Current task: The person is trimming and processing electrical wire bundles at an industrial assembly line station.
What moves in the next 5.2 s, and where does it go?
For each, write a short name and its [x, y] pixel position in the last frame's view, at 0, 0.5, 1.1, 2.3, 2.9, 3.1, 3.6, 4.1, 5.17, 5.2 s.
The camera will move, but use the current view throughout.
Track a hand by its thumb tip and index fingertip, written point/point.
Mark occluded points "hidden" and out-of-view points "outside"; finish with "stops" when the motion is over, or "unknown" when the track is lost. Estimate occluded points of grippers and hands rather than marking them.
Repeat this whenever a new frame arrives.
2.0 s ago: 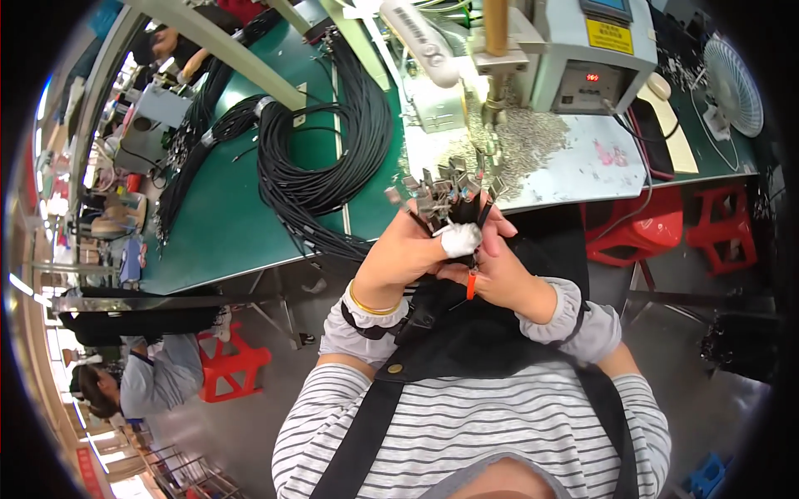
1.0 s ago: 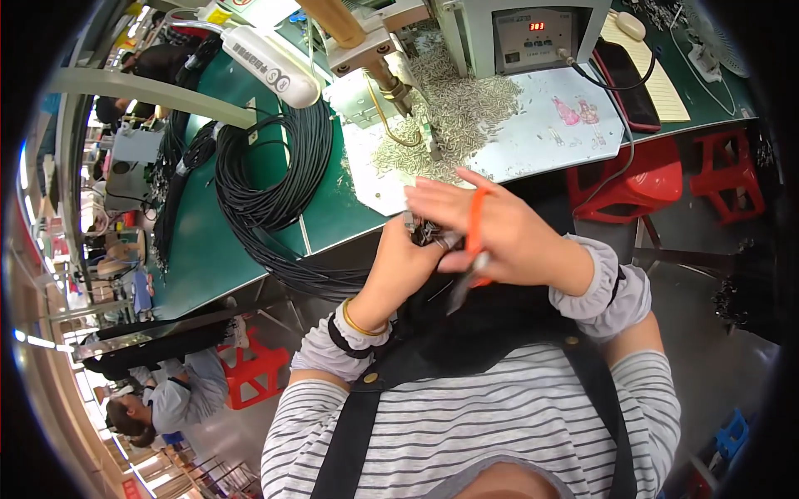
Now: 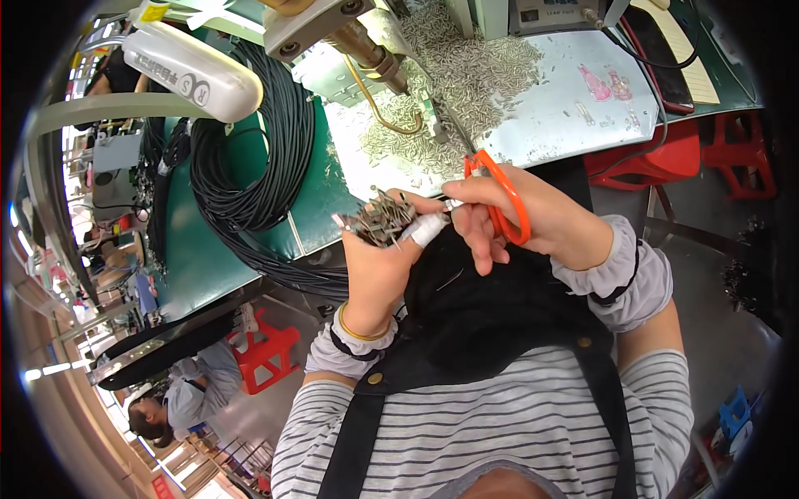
orange-handled scissors: [488, 183] [489, 231] [502, 216] [461, 107] [459, 111] [467, 114] [482, 161] [461, 104] [486, 123] [490, 127]
bundle of black cables with metal connectors: [383, 221] [387, 207] [387, 215] [371, 127] [377, 139] [368, 131] [364, 195] [371, 123] [354, 150] [354, 156]
left hand: [437, 224]/[429, 212] [430, 220]/[424, 208] [436, 220]/[424, 203] [402, 123]/[405, 116] [396, 126]/[400, 127] [400, 130]/[407, 128] [413, 198]/[411, 182] [408, 123]/[407, 117] [403, 149]/[403, 135] [402, 155]/[400, 140]
right hand: [449, 190]/[465, 228] [464, 209]/[451, 195] [462, 225]/[464, 207] [436, 113]/[443, 117] [436, 119]/[444, 117] [440, 118]/[448, 120] [442, 174]/[446, 186] [444, 108]/[451, 116] [444, 128]/[453, 128] [448, 130]/[457, 128]

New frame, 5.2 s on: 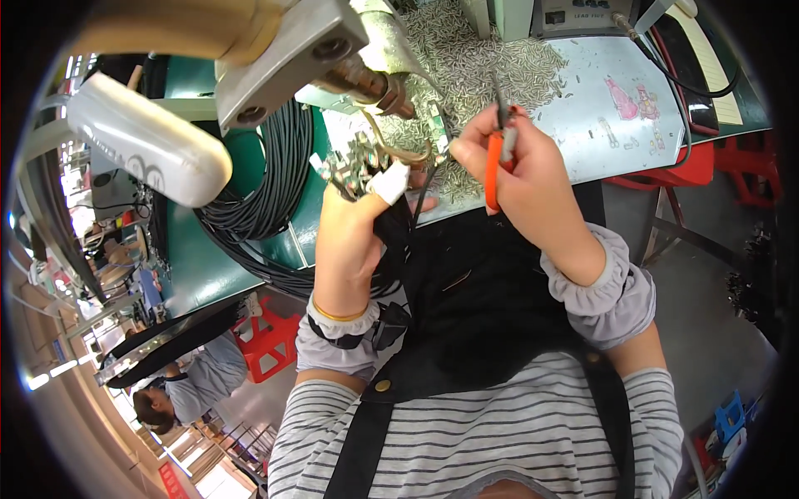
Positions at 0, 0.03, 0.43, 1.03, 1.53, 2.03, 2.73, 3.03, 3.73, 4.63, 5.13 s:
orange-handled scissors: [501, 140] [506, 145] [507, 201] [483, 225] [492, 248] [482, 239] [476, 110] [472, 112] [522, 147] [498, 193] [488, 199]
bundle of black cables with metal connectors: [355, 168] [355, 175] [378, 225] [393, 217] [395, 236] [381, 219] [375, 139] [386, 157] [355, 187] [427, 257] [431, 263]
left hand: [408, 168]/[409, 150] [407, 174]/[406, 156] [433, 234]/[427, 211] [433, 236]/[429, 214] [444, 222]/[434, 208] [436, 225]/[429, 210] [406, 138]/[409, 128] [401, 142]/[405, 132] [410, 187]/[409, 170] [444, 230]/[448, 214] [446, 228]/[446, 218]
right hand: [454, 144]/[464, 142] [459, 149]/[469, 145] [458, 201]/[458, 198] [453, 223]/[450, 221] [469, 218]/[458, 212] [466, 242]/[492, 238] [450, 122]/[452, 123] [446, 126]/[448, 124] [476, 159]/[477, 151] [455, 202]/[477, 238] [452, 198]/[468, 232]

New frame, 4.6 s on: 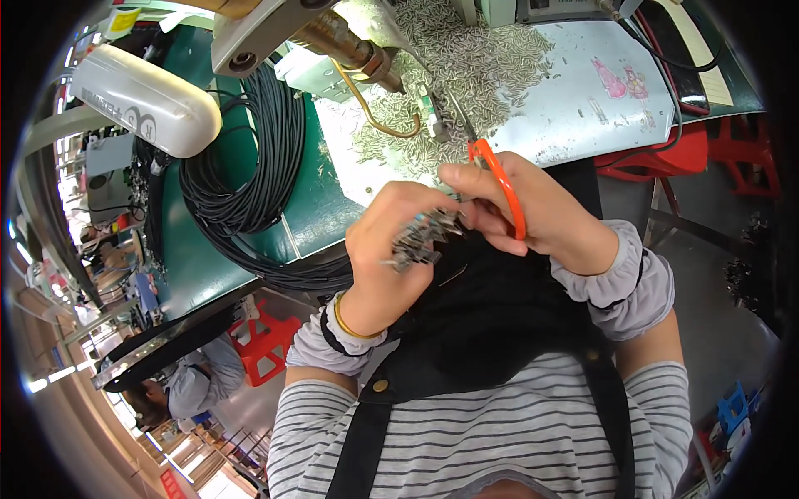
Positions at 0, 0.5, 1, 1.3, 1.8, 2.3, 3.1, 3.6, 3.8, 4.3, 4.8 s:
orange-handled scissors: [491, 171] [481, 178] [483, 179] [503, 228] [507, 192] [477, 225] [462, 101] [466, 105] [498, 124] [506, 194] [492, 191]
bundle of black cables with metal connectors: [421, 237] [425, 244] [385, 212] [386, 196] [391, 204] [380, 197] [368, 134] [356, 126] [349, 158] [382, 217] [392, 209]
left hand: [437, 211]/[441, 192] [440, 208]/[439, 196] [433, 211]/[428, 197] [431, 206]/[428, 193] [439, 207]/[431, 192] [432, 197]/[429, 185] [399, 123]/[398, 118] [401, 131]/[401, 124] [397, 157]/[398, 145] [432, 212]/[422, 200] [436, 212]/[424, 196]
right hand: [448, 181]/[471, 217] [445, 178]/[463, 213] [443, 196]/[455, 223] [459, 199]/[455, 184] [460, 196]/[466, 195] [450, 231]/[480, 228] [438, 109]/[444, 117] [442, 117]/[447, 115] [462, 131]/[465, 126] [462, 187]/[458, 180] [453, 205]/[450, 215]

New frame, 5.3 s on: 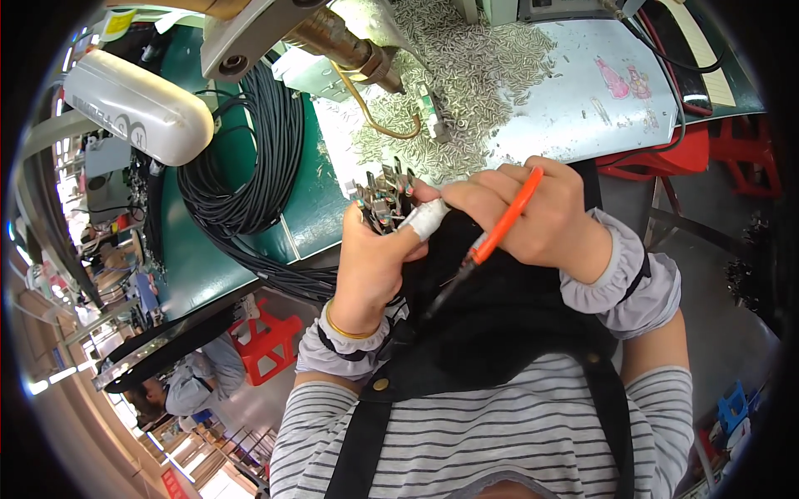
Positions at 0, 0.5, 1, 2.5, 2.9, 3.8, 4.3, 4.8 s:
orange-handled scissors: [492, 237] [493, 217] [506, 204] [496, 159] [492, 170] [495, 202] [495, 253] [504, 210]
bundle of black cables with metal connectors: [385, 202] [378, 201] [375, 161] [340, 193] [370, 217] [381, 204] [381, 213] [384, 207]
left hand: [438, 213]/[426, 194] [432, 211]/[426, 194] [410, 168]/[410, 153] [396, 179]/[392, 164] [426, 213]/[418, 196] [430, 216]/[429, 196] [434, 218]/[424, 202] [435, 210]/[427, 198]
right hand: [473, 206]/[458, 188] [466, 227]/[483, 211] [471, 201]/[491, 208] [465, 163]/[478, 152] [450, 182]/[456, 189] [465, 208]/[452, 188] [474, 211]/[453, 192] [461, 200]/[462, 195]

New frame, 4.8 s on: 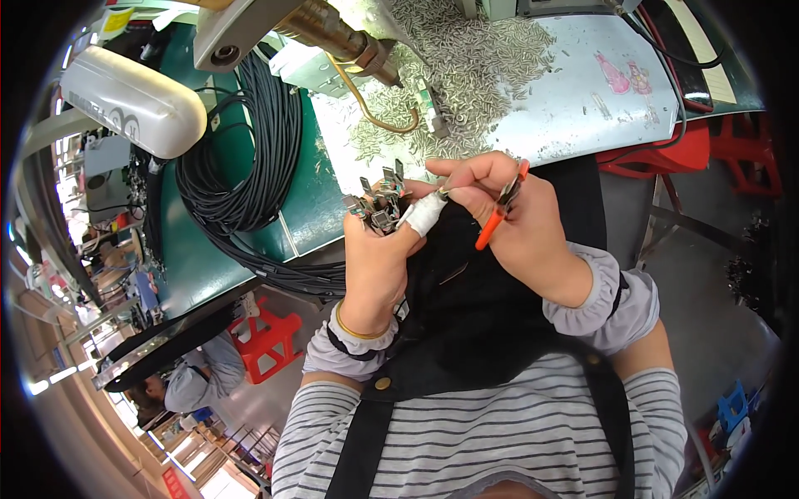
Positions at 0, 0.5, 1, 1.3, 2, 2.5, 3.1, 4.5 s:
orange-handled scissors: [502, 206] [478, 221] [479, 105] [459, 97] [482, 116] [498, 186] [491, 179] [511, 217]
bundle of black cables with metal connectors: [381, 203] [380, 218] [354, 121] [354, 126] [350, 147] [371, 209] [381, 203] [375, 204]
left hand: [433, 206]/[424, 194] [436, 202]/[427, 188] [398, 119]/[397, 110] [391, 116]/[393, 116] [399, 143]/[407, 130] [424, 212]/[422, 200] [431, 206]/[427, 195] [425, 210]/[421, 195]
right hand: [459, 196]/[460, 190] [457, 235]/[501, 230] [448, 112]/[460, 124] [433, 108]/[442, 107] [444, 126]/[454, 128] [452, 178]/[463, 178] [444, 171]/[456, 222] [458, 222]/[474, 207]

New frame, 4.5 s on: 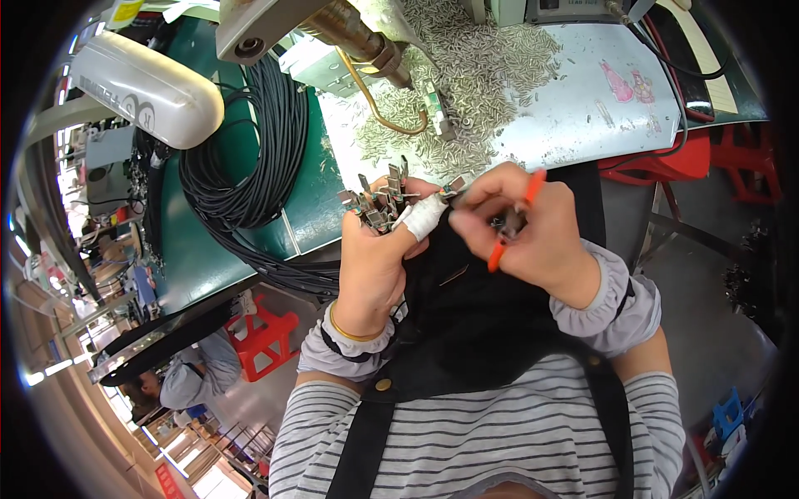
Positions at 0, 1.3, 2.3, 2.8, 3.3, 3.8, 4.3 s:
orange-handled scissors: [514, 220] [463, 99] [486, 181] [496, 222] [488, 212] [503, 201] [492, 216]
bundle of black cables with metal connectors: [381, 203] [377, 138] [365, 213] [382, 196] [391, 215] [374, 209] [374, 165]
left hand: [431, 211]/[427, 195] [395, 118]/[404, 121] [419, 201]/[405, 187] [427, 203]/[420, 185] [435, 204]/[424, 187] [426, 207]/[413, 188] [418, 172]/[414, 156]
right hand: [463, 223]/[478, 209] [445, 110]/[445, 111] [447, 189]/[459, 206] [471, 199]/[449, 174] [457, 197]/[456, 186] [449, 199]/[465, 206] [454, 214]/[480, 228]

